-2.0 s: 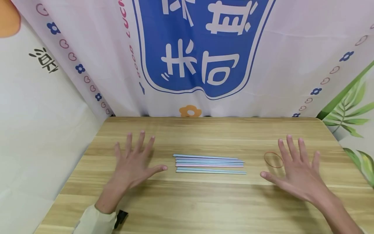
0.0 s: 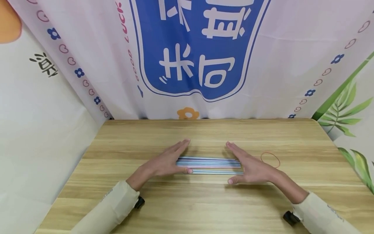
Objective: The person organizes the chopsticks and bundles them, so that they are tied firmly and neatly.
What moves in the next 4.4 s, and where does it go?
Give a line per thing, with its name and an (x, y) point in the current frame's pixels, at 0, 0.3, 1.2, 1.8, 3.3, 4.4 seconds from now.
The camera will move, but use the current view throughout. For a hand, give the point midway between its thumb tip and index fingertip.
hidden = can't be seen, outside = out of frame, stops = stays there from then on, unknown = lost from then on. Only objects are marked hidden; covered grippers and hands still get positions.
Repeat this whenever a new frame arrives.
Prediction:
left hand: (186, 155) (186, 157) (187, 165) (186, 169) stops
right hand: (222, 162) (221, 164) (220, 166) (219, 168) (220, 172) (220, 173)

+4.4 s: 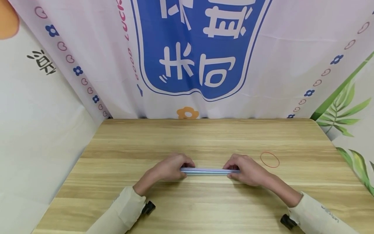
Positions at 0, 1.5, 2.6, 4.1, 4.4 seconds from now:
bunch of pastel chopsticks: (209, 172) (209, 171) (209, 158) stops
left hand: (186, 171) (186, 172) (184, 158) (194, 163) (192, 159)
right hand: (220, 173) (219, 173) (218, 160) stops

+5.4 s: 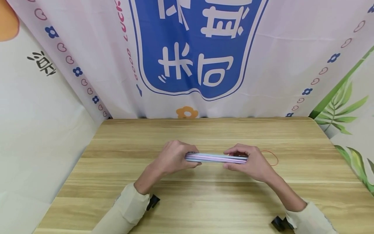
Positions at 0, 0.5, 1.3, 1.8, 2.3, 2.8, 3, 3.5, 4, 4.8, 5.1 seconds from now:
right hand: (219, 159) (225, 144) (227, 141) (225, 143) (224, 144) (224, 145) (223, 147) (221, 147) (226, 143) (223, 146) (223, 149)

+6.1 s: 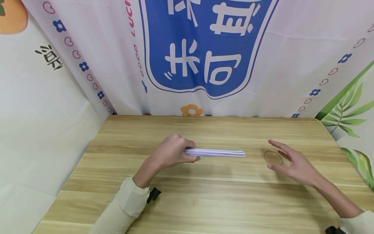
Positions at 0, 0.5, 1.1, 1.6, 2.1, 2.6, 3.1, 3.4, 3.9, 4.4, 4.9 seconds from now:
bunch of pastel chopsticks: (211, 153) (211, 153) (211, 154) (211, 155) (212, 156) (213, 155) (210, 149) (209, 145) (210, 146) (210, 145) (211, 142)
red rubber band: (273, 159) (273, 159) (274, 158) (275, 159) (261, 159) (244, 153) (237, 150) (236, 152) (233, 155) (236, 153) (236, 147)
right hand: (263, 152) (265, 152) (263, 151) (263, 150) (252, 147) (236, 147) (234, 153) (231, 153) (222, 170) (226, 155) (228, 151)

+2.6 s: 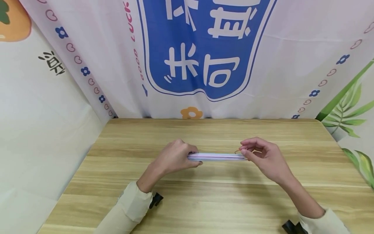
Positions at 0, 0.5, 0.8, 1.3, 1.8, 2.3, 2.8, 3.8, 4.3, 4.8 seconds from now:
bunch of pastel chopsticks: (213, 157) (210, 150) (209, 147) (210, 148) (210, 147) (210, 144) (214, 148) (213, 156) (215, 157) (216, 157)
red rubber band: (243, 155) (236, 152) (235, 154) (232, 157) (234, 155) (235, 148) (234, 151) (237, 158) (239, 161) (241, 160)
left hand: (194, 161) (193, 158) (192, 155) (193, 157) (192, 157) (194, 153) (196, 155) (194, 160) stops
right hand: (236, 148) (233, 154) (231, 154) (222, 171) (225, 156) (227, 153) (230, 151) (235, 153) (232, 161) (235, 161)

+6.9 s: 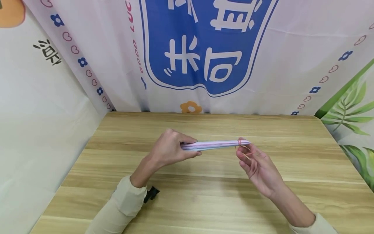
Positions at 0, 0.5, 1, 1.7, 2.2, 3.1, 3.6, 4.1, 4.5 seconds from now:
bunch of pastel chopsticks: (213, 145) (212, 150) (213, 153) (211, 149) (214, 152) (215, 151) (216, 147) stops
red rubber band: (241, 146) (238, 151) (239, 152) (235, 148) (230, 153) (233, 152) (231, 148) stops
right hand: (240, 144) (232, 149) (233, 155) (233, 151) (224, 153) (221, 153) (227, 150) stops

